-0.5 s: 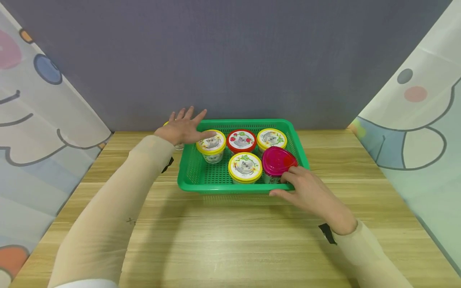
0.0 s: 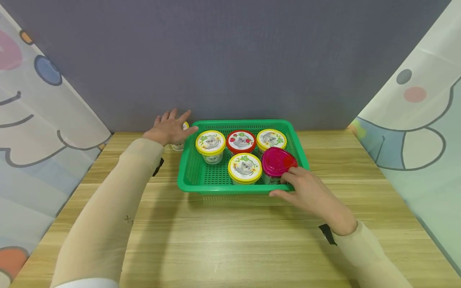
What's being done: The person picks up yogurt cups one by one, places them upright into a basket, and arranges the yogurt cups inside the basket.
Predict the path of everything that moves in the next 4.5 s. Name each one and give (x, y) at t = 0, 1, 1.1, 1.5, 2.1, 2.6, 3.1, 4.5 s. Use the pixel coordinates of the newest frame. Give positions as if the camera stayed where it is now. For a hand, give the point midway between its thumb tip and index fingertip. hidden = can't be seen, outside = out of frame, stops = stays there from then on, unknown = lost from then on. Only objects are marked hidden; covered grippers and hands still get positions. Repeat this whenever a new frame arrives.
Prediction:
yogurt cup with yellow lid: (176, 136) (178, 134) (178, 134) (176, 136) (173, 143) (171, 148) (171, 151) (164, 146)
left hand: (190, 117) (183, 123) (183, 123) (182, 127) (180, 132) (180, 136) (180, 141) (169, 133)

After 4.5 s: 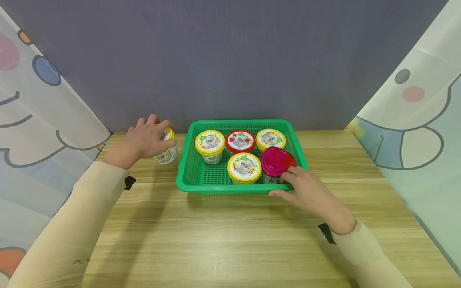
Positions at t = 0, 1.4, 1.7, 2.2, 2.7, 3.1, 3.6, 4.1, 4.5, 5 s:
yogurt cup with yellow lid: (164, 146) (189, 146) (197, 150) (205, 160) (210, 166) (211, 170) stops
left hand: (169, 133) (197, 138) (206, 143) (215, 154) (221, 164) (222, 170) (223, 174) (226, 174) stops

